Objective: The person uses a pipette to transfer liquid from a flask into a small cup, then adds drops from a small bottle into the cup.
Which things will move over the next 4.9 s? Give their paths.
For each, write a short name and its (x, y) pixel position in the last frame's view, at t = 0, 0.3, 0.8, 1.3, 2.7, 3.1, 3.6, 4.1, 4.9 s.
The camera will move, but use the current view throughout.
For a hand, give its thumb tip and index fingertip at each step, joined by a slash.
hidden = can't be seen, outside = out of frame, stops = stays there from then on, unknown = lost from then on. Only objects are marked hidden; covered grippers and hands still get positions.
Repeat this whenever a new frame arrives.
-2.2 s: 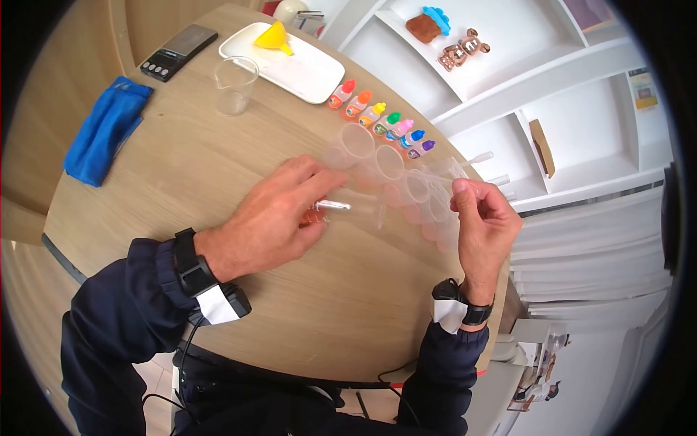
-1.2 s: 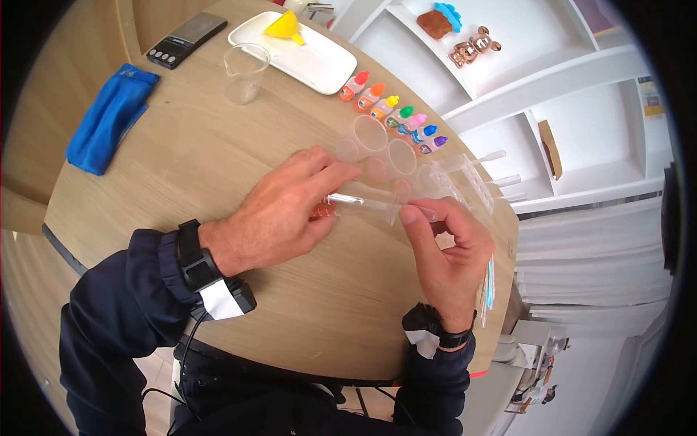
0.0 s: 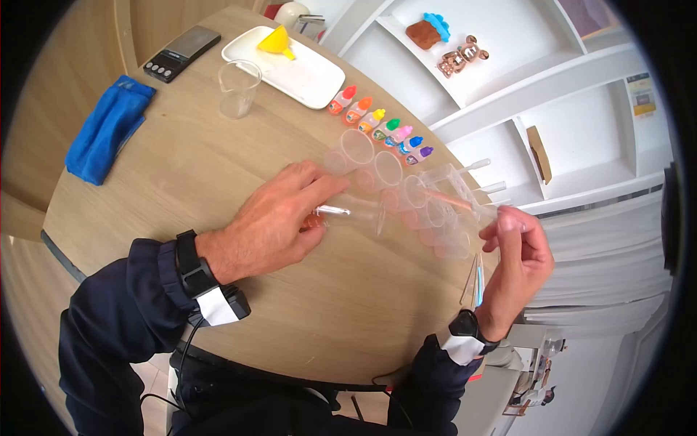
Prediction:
clear plastic pipette: (463, 205) (417, 162) (425, 168) (427, 224) (372, 216) (388, 219) (445, 179) (414, 161) (377, 217)
right hand: (503, 214)/(501, 209) (441, 163)/(441, 161) (454, 170)/(453, 169) (454, 225)/(459, 220) (388, 221)/(395, 210) (407, 222)/(413, 211) (487, 183)/(480, 182) (446, 163)/(445, 164) (395, 222)/(401, 212)

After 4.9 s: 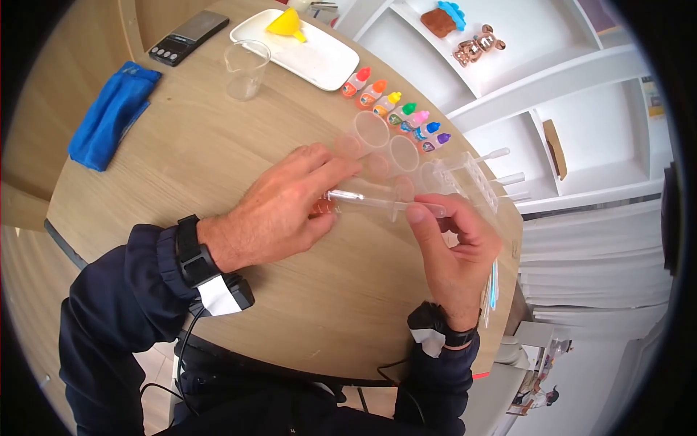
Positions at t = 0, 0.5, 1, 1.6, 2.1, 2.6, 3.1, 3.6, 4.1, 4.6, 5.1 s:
clear plastic pipette: (392, 204) (387, 203) (440, 212) (447, 176) (462, 215) (389, 203) (388, 203) (452, 212) (471, 195) (470, 216) (391, 210)
right hand: (411, 209)/(418, 199) (405, 209)/(412, 200) (475, 216)/(475, 205) (473, 184)/(473, 183) (503, 221)/(503, 215) (409, 208)/(415, 201) (404, 208)/(409, 199) (486, 216)/(488, 206) (501, 198)/(498, 201) (502, 222)/(504, 214) (410, 215)/(415, 204)

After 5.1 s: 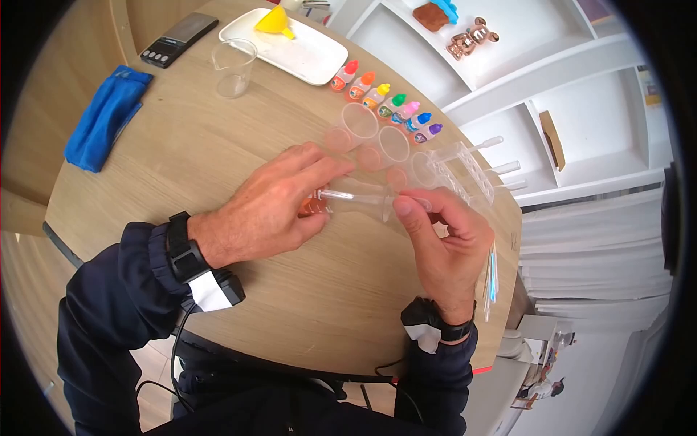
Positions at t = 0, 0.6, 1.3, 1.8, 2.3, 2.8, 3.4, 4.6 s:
clear plastic pipette: (379, 199) (378, 199) (490, 208) (479, 201) (473, 220) (380, 207) (379, 205) (500, 228)
right hand: (399, 204)/(403, 193) (395, 204)/(402, 190) (533, 214)/(529, 211) (503, 200)/(502, 202) (510, 227)/(510, 217) (396, 213)/(403, 201) (394, 212)/(402, 196) (528, 239)/(526, 234)

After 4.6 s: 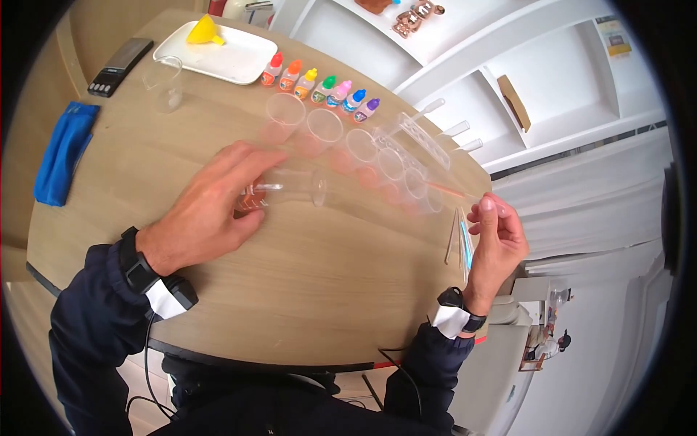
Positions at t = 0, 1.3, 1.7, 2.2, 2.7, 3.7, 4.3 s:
clear glass conical flask: (278, 189) (295, 222) stops
clear plastic pipette: (454, 192) (343, 226) (336, 226) (338, 224) (456, 228) (438, 234) (440, 233)
left hand: (250, 206)/(287, 155) (264, 237)/(294, 191) stops
right hand: (487, 198)/(485, 194) (360, 235)/(369, 215) (354, 234)/(360, 219) (356, 237)/(366, 212) (501, 241)/(494, 227) (486, 243)/(478, 232) (488, 241)/(480, 228)

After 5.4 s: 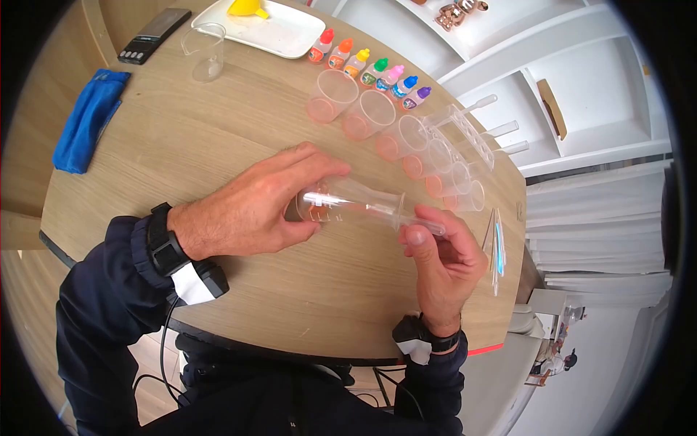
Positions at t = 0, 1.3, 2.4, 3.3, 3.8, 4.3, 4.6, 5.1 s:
clear plastic pipette: (390, 214) (508, 234) (387, 216) (407, 221) (506, 199) (495, 201) (512, 220) (410, 216)
right hand: (404, 232)/(415, 210) (545, 252)/(535, 242) (403, 230)/(412, 220) (430, 233)/(438, 214) (537, 210)/(533, 205) (522, 207)/(518, 208) (549, 235)/(540, 227) (435, 224)/(443, 208)

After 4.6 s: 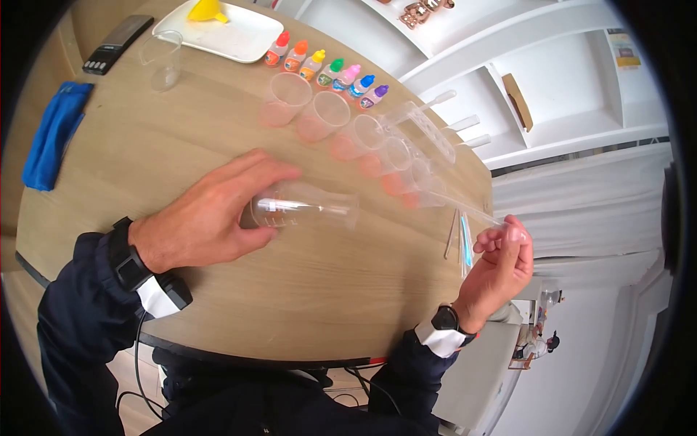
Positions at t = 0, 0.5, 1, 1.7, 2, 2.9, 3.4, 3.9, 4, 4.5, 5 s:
clear plastic pipette: (475, 214) (366, 216) (344, 213) (346, 213) (345, 212) (438, 173) (432, 220) (345, 211) stops
right hand: (515, 226)/(505, 219) (392, 223)/(400, 206) (363, 223)/(370, 211) (361, 226)/(372, 203) (366, 225)/(376, 202) (468, 177)/(465, 177) (485, 227)/(476, 214) (364, 221)/(375, 204) (360, 220)/(371, 205) (360, 219)/(367, 211) (358, 221)/(371, 200)

